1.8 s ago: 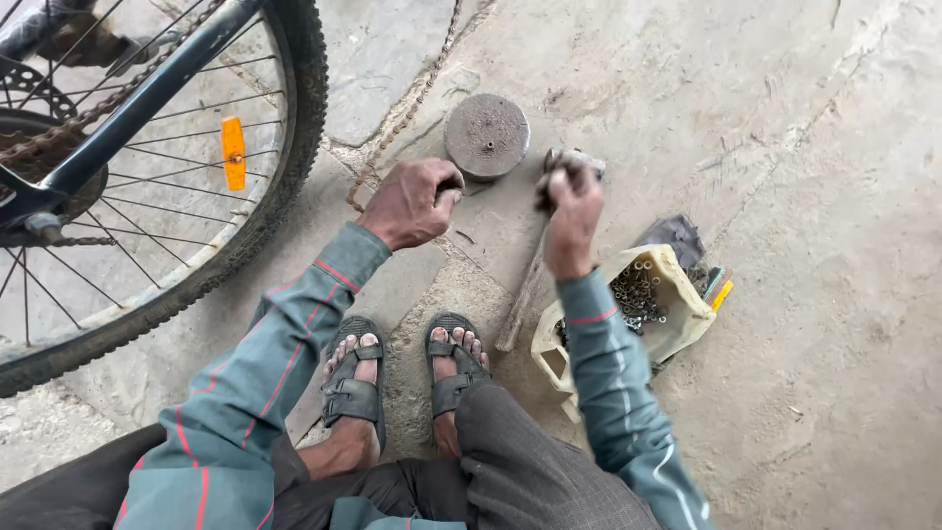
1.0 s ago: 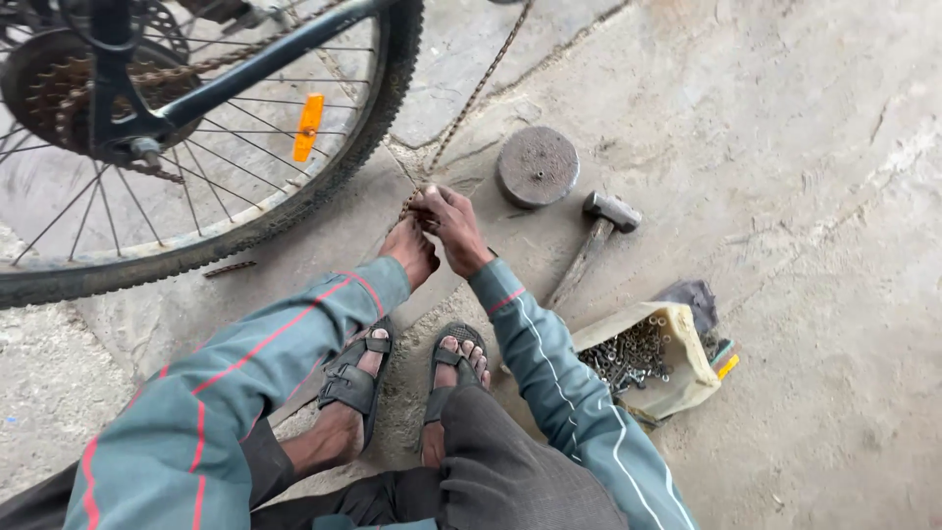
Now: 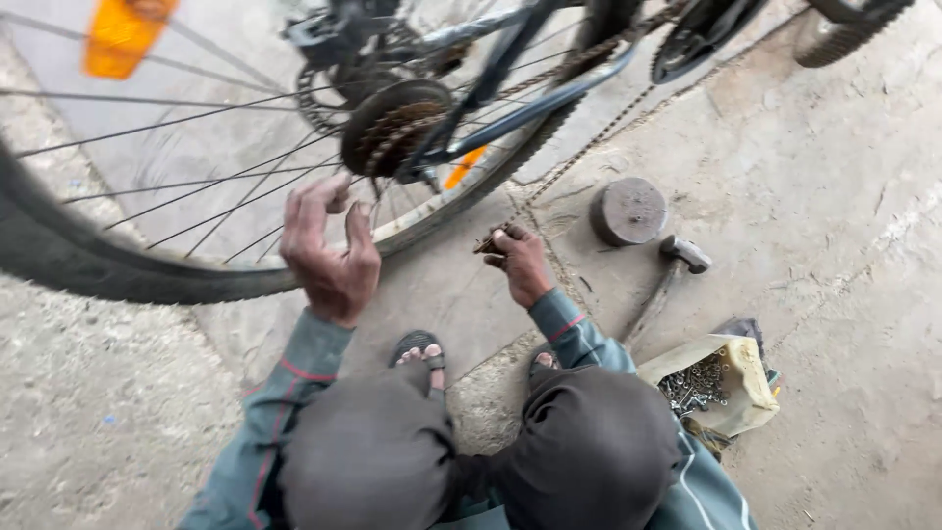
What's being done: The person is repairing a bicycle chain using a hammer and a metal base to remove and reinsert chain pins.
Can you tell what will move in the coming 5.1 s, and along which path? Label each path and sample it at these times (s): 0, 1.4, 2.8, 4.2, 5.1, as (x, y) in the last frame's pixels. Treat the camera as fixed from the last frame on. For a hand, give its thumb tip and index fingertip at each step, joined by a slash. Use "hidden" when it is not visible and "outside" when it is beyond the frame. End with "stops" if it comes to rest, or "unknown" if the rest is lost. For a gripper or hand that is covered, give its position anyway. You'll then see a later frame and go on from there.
rusty bicycle chain: (567, 165) (398, 139) (389, 136) stops
left hand: (366, 208)/(351, 183) (327, 204)/(322, 189) (324, 177)/(308, 169) (324, 191)/(316, 177) (351, 198)/(337, 187)
right hand: (496, 233)/(491, 229) (430, 173)/(428, 169) (405, 195)/(408, 190) (402, 186)/(403, 179) (412, 175)/(405, 169)

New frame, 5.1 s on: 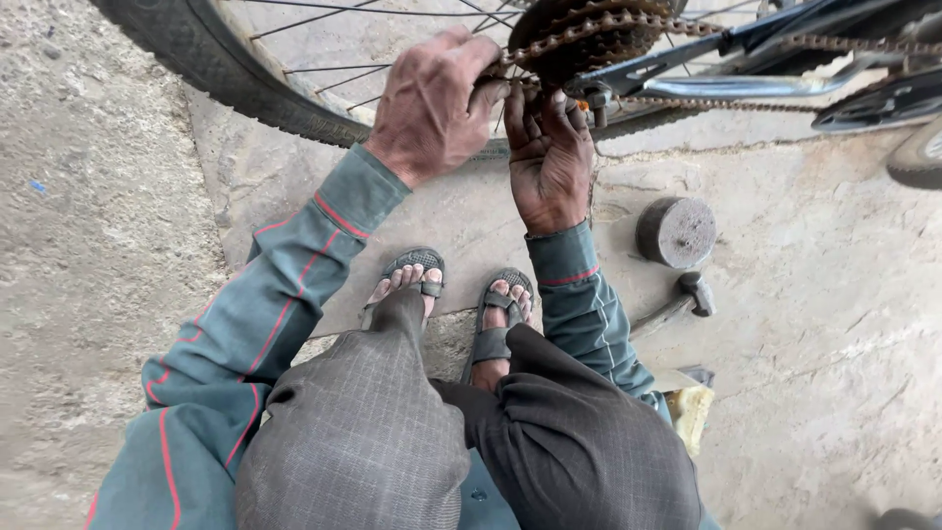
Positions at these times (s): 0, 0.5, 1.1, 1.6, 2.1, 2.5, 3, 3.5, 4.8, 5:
rusty bicycle chain: (581, 29) (508, 91) (555, 65) (564, 67) (564, 65) (563, 67) (576, 62) (597, 77) (645, 26) (642, 26)
left hand: (500, 88)/(492, 66) (479, 94)/(470, 97) (499, 83)/(490, 76) (513, 80)/(496, 76) (515, 79)/(499, 77) (510, 80)/(494, 73) (523, 81)/(494, 69) (531, 76)/(492, 63) (530, 85)/(533, 54) (532, 80)/(543, 47)
right hand: (560, 97)/(553, 85) (552, 110)/(550, 99) (567, 84)/(552, 72) (572, 87)/(559, 76) (570, 82)/(560, 77) (571, 84)/(562, 84) (577, 78)/(566, 71) (572, 104)/(569, 77) (554, 90)/(558, 85) (558, 87)/(552, 78)

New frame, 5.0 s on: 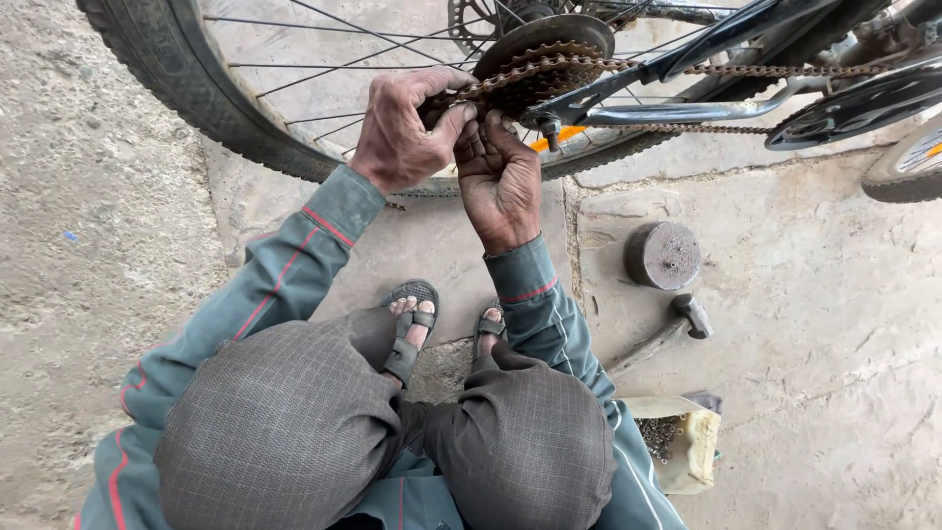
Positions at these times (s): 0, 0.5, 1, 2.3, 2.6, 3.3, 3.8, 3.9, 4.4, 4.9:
rusty bicycle chain: (559, 62) (555, 61) (555, 64) (543, 61) stops
left hand: (465, 111)/(471, 82) (469, 103)/(466, 89) (470, 109)/(475, 95) (470, 102)/(473, 91) (472, 99)/(472, 90) (472, 97)/(471, 85) (472, 105)/(464, 97) (464, 112)/(459, 99) (454, 109)/(456, 103) (459, 106)/(452, 102)
right hand: (499, 119)/(494, 112) (502, 115)/(494, 106) (496, 119)/(489, 109) (496, 118)/(493, 111) (494, 120)/(491, 114) (489, 127)/(489, 120) (489, 132)/(491, 120) (488, 132)/(488, 121) (482, 132)/(483, 115) (481, 137)/(482, 124)

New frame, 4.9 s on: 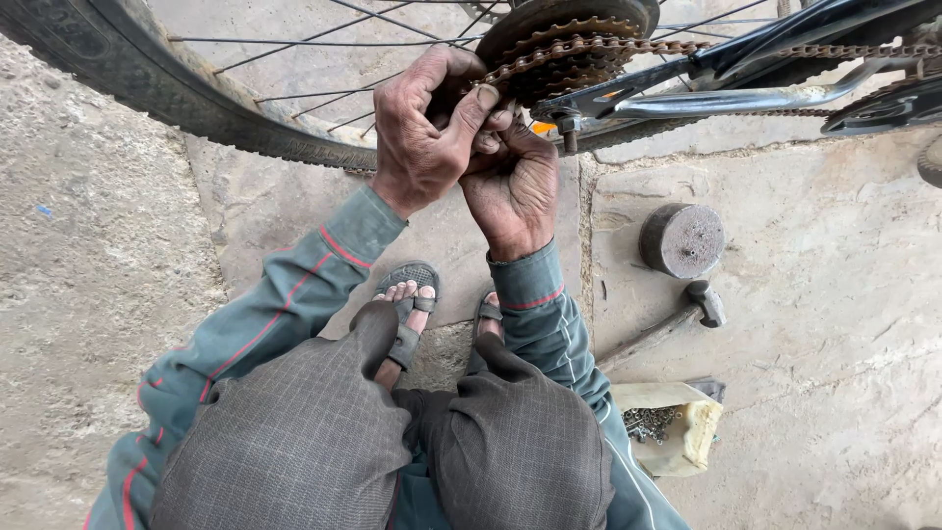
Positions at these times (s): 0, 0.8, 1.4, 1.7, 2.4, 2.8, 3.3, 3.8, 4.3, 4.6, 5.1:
rusty bicycle chain: (589, 41) (595, 45) (568, 58) (561, 54) (566, 58) (565, 57) (568, 56) (586, 48) (577, 42) (569, 46) (587, 47)
left hand: (490, 86)/(481, 79) (491, 85)/(486, 70) (470, 87)/(464, 74) (466, 79)/(461, 64) (467, 92)/(463, 71) (465, 88)/(463, 62) (477, 99)/(472, 72) (478, 93)/(472, 68) (483, 97)/(482, 77) (497, 90)/(479, 72) (487, 97)/(483, 65)
right hand: (506, 115)/(508, 100) (504, 125)/(505, 102) (502, 133)/(505, 103) (508, 130)/(510, 107) (511, 133)/(516, 108) (511, 132)/(514, 107) (508, 137)/(507, 108) (501, 132)/(502, 105) (677, 150)/(683, 115) (687, 155)/(691, 113) (682, 167)/(666, 132)

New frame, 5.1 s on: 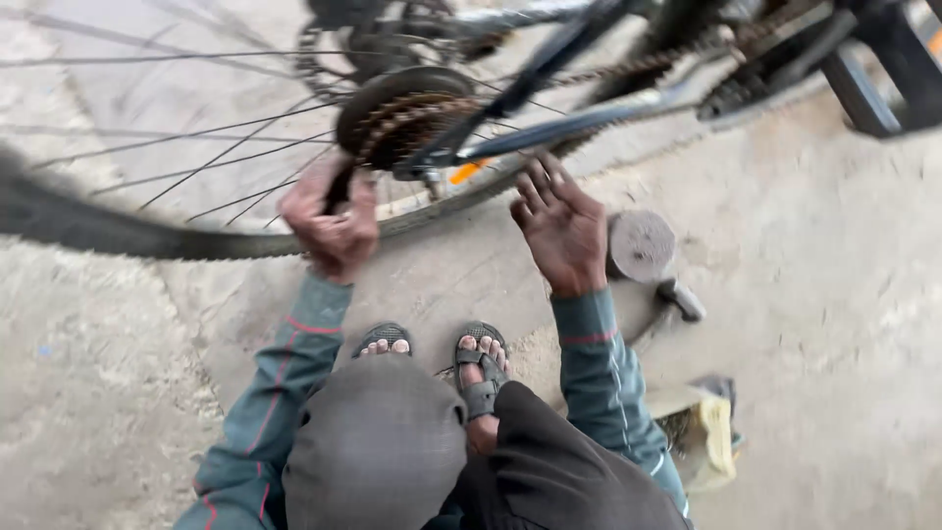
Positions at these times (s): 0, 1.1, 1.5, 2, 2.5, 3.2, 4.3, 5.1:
rusty bicycle chain: (434, 109) (413, 101) (425, 101) (429, 107) (430, 108) (428, 113) stops
left hand: (357, 171)/(345, 148) (345, 163)/(334, 147) (349, 163)/(340, 150) (353, 168)/(343, 158) (350, 163)/(342, 162) (364, 171)/(355, 169) (355, 172)/(341, 169) (352, 174)/(342, 169)
right hand: (562, 179)/(544, 152) (382, 169)/(374, 156) (388, 171)/(381, 166) (392, 173)/(381, 165) (392, 176)/(383, 165) (391, 183)/(387, 170) (546, 179)/(554, 134) (552, 180)/(539, 140)

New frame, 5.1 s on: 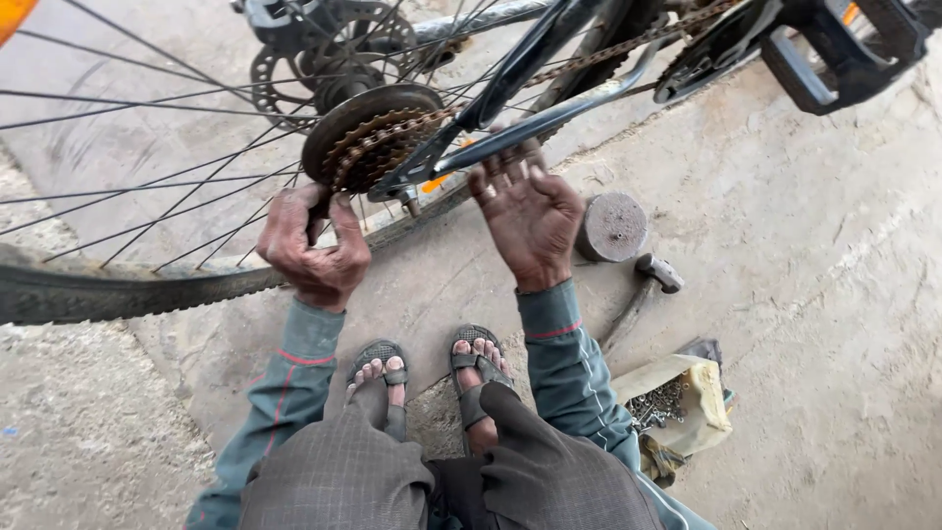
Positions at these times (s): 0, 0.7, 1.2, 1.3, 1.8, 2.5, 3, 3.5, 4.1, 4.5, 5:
right hand: (534, 171)/(515, 133) (503, 186)/(473, 163) (398, 208)/(390, 196) (381, 202)/(375, 186) (374, 193)/(376, 179) (379, 195)/(378, 179) (379, 194)/(376, 182) (380, 195)/(378, 181) (380, 193)/(379, 178) (381, 194)/(379, 181) (386, 196)/(381, 187)

